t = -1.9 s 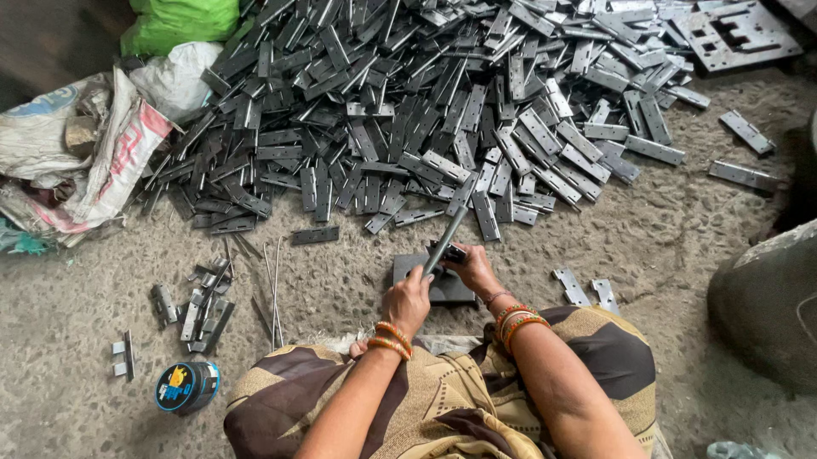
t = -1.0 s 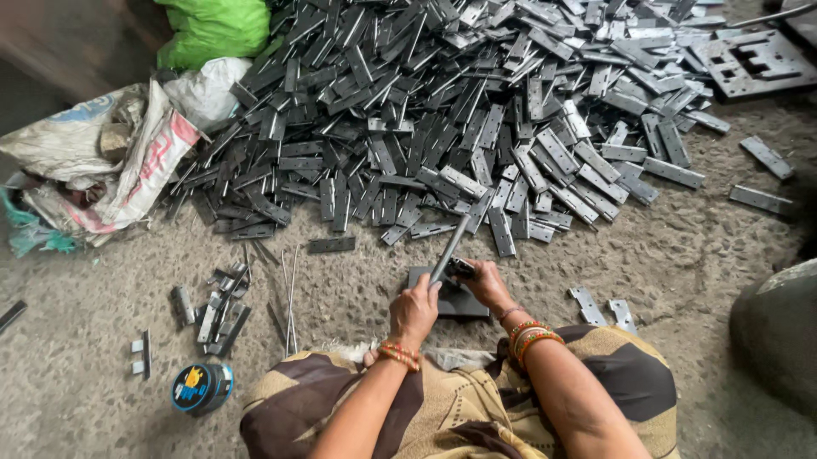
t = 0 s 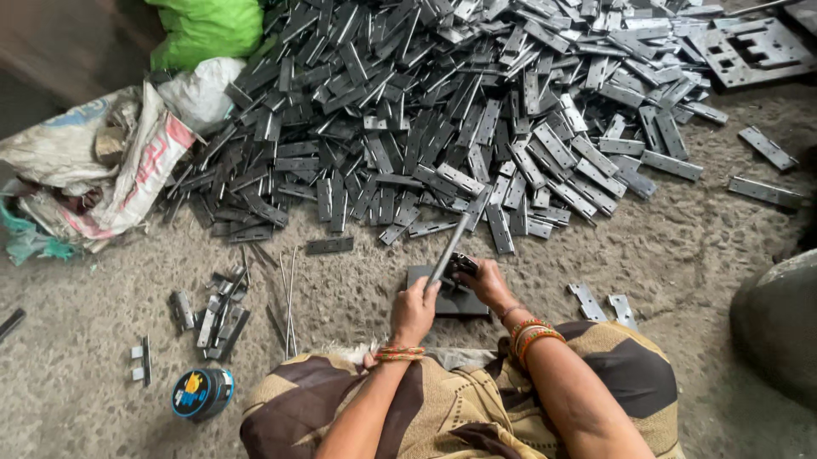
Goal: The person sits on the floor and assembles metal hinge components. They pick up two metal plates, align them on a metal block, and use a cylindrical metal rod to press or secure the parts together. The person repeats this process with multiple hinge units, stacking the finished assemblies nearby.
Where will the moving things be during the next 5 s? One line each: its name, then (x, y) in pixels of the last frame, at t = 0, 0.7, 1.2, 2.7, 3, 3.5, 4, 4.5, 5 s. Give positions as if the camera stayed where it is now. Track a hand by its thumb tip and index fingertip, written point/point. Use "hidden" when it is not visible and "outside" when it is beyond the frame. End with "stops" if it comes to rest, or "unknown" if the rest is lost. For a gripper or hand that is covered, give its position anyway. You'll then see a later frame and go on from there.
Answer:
cylindrical metal rod: (447, 252) (453, 261) (216, 160) (443, 256) (231, 166) (462, 255) (174, 206) (447, 252) (183, 237)
left hand: (437, 278)/(434, 276) (445, 291)/(436, 292) (327, 252)/(328, 222) (432, 284)/(429, 282) (321, 242)/(324, 211) (448, 287)/(441, 281) (282, 247)/(283, 206) (431, 293)/(424, 298) (294, 245)/(308, 218)

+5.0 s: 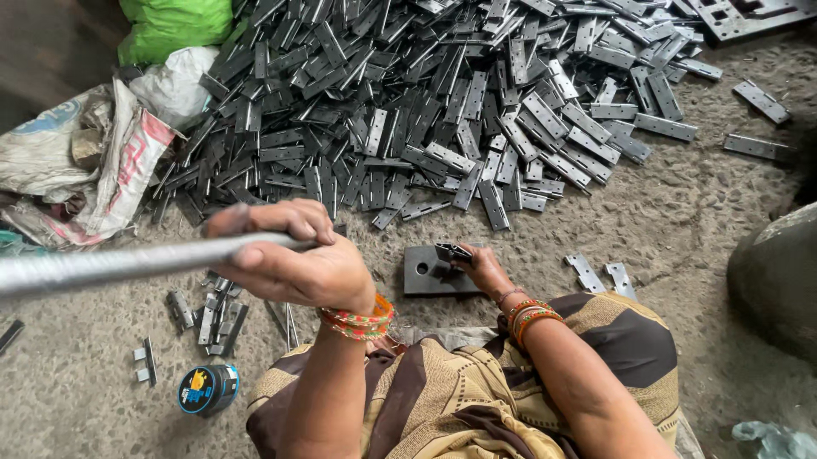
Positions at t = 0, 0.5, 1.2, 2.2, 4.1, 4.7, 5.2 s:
cylindrical metal rod: (147, 260) (419, 254) (411, 287) (334, 300) (347, 284) (406, 178) (406, 178)
left hand: (267, 257)/(281, 226) (416, 270)/(408, 280) (430, 287)/(419, 290) (402, 282)/(395, 294) (398, 283)/(394, 283) (419, 227)/(413, 215) (425, 209)/(423, 201)

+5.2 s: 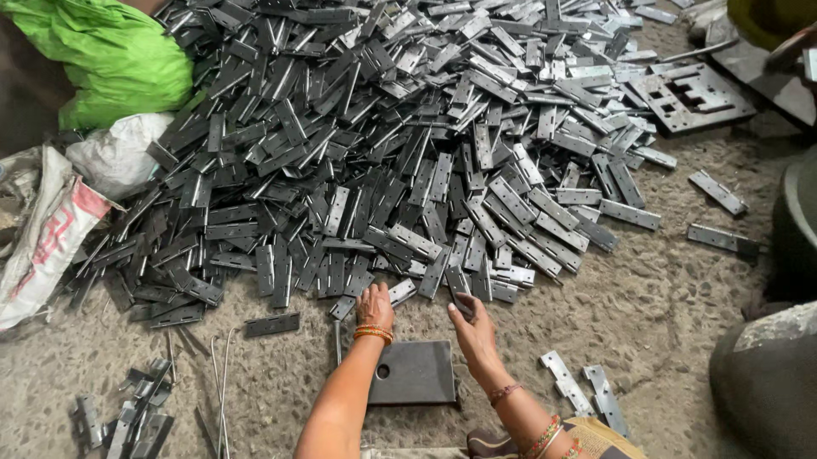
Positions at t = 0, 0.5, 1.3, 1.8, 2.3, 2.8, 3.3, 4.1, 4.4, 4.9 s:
steel hinge: (398, 293) (386, 297) (393, 349) (413, 330) (409, 332) (404, 338) (376, 299) (404, 341) (423, 354) (414, 369)
left hand: (384, 300)/(382, 291) (381, 300)/(378, 299) (390, 372)/(382, 365) (406, 350)/(408, 346) (395, 354)/(398, 345) (386, 349)/(387, 341) (374, 331)/(372, 324) (397, 357)/(401, 364) (379, 331)/(373, 335) (356, 288)/(344, 272)
right hand: (451, 308)/(458, 297) (444, 305)/(448, 295) (418, 332)/(424, 324) (411, 324)/(412, 320) (406, 334)/(403, 324) (409, 330)/(402, 332) (442, 298)/(440, 297) (429, 322)/(436, 318) (431, 342)/(434, 339) (424, 363)/(423, 355)

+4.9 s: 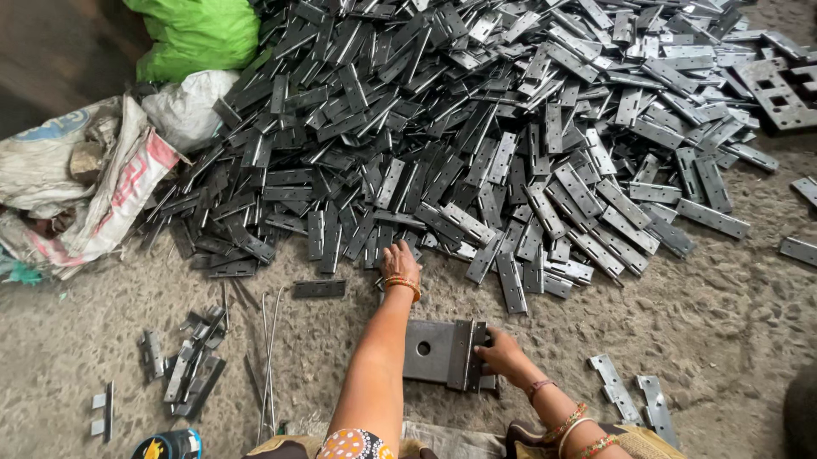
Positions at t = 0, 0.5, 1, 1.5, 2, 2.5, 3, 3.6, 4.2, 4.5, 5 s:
steel hinge: (406, 247) (405, 263) (381, 255) (436, 339) (465, 335) (458, 344) (481, 354) stops
steel hinge: (401, 289) (401, 289) (401, 289) (401, 289) (401, 289) (401, 289) (401, 289) (399, 264) (432, 215) (391, 274) (436, 309)
left hand: (411, 261)/(400, 244) (403, 284)/(401, 279) (391, 279)/(383, 266) (421, 350)/(418, 342) (450, 331)/(445, 333) (448, 336)/(446, 341) (461, 346)/(455, 339) (412, 244)/(410, 238) (410, 230)/(401, 226) (395, 296)/(380, 279) (426, 337)/(417, 326)
right hand: (476, 347)/(475, 338) (490, 317)/(497, 305) (489, 313)/(485, 304) (479, 318)/(478, 311) (462, 321)/(459, 318) (477, 322)/(483, 302) (486, 327)/(499, 311) (493, 318)/(501, 297) (490, 315)/(496, 295) (489, 315)/(493, 295) (463, 313)/(463, 307)

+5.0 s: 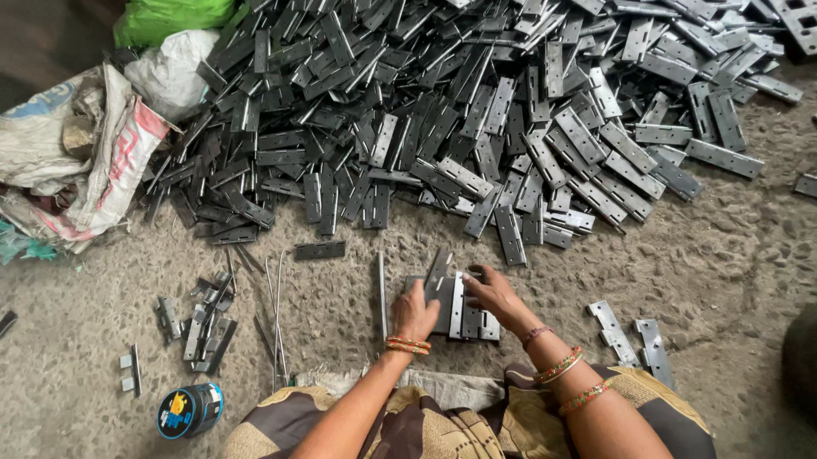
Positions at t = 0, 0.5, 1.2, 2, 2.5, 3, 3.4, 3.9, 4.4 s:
steel hinge: (437, 274) (475, 275) (462, 294) (476, 318) stops
steel hinge: (319, 250) (319, 250) (319, 250) (319, 250) (325, 268) (337, 263) (362, 281) (285, 222) (426, 297)
left hand: (433, 304)/(423, 294) (467, 292)/(463, 281) (447, 297)/(448, 292) (369, 271)/(367, 265) (342, 258)/(346, 251) (350, 266)/(353, 261) (359, 296)/(355, 289) (330, 240)/(314, 233) (426, 308)/(413, 295)
right hand: (467, 278)/(469, 273) (481, 263)/(472, 272) (492, 271)/(499, 272) (496, 276)/(509, 286) (501, 275)/(512, 283) (494, 275)/(506, 280) (489, 277)/(507, 286) (490, 287)/(508, 281) (489, 290)/(505, 285)

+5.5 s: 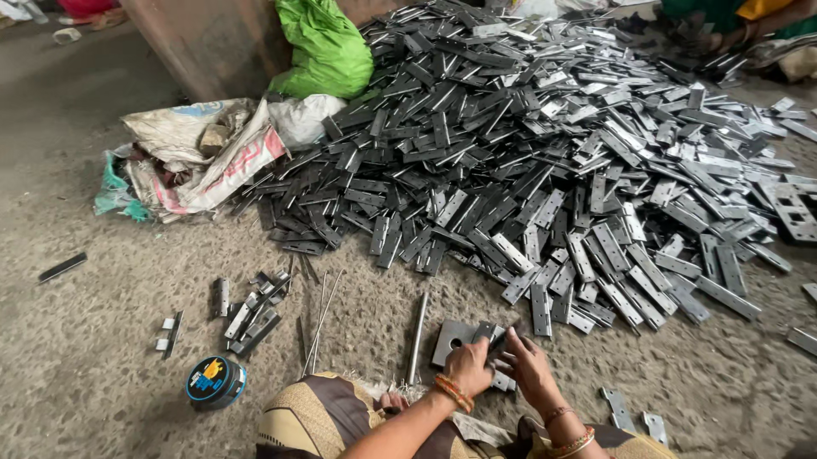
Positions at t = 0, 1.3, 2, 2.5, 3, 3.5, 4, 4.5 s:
cylindrical metal rod: (417, 338) (417, 338) (417, 338) (417, 338) (417, 338) (417, 338) (417, 338) (435, 318)
steel hinge: (489, 340) (505, 364) (513, 345) (507, 349) (530, 342) (511, 329) stops
left hand: (487, 365)/(479, 351) (490, 367)/(496, 369) (503, 363)/(489, 361) (495, 357)/(481, 342) (517, 365)/(503, 339) (501, 343)/(495, 319) (462, 338)/(468, 319) (429, 344)/(423, 343)
right hand: (513, 335)/(506, 340) (516, 368)/(514, 359) (529, 341)/(538, 347) (529, 337)/(534, 353) (523, 341)/(535, 352) (501, 341)/(516, 326) (497, 348)/(501, 330) (498, 343)/(503, 325)

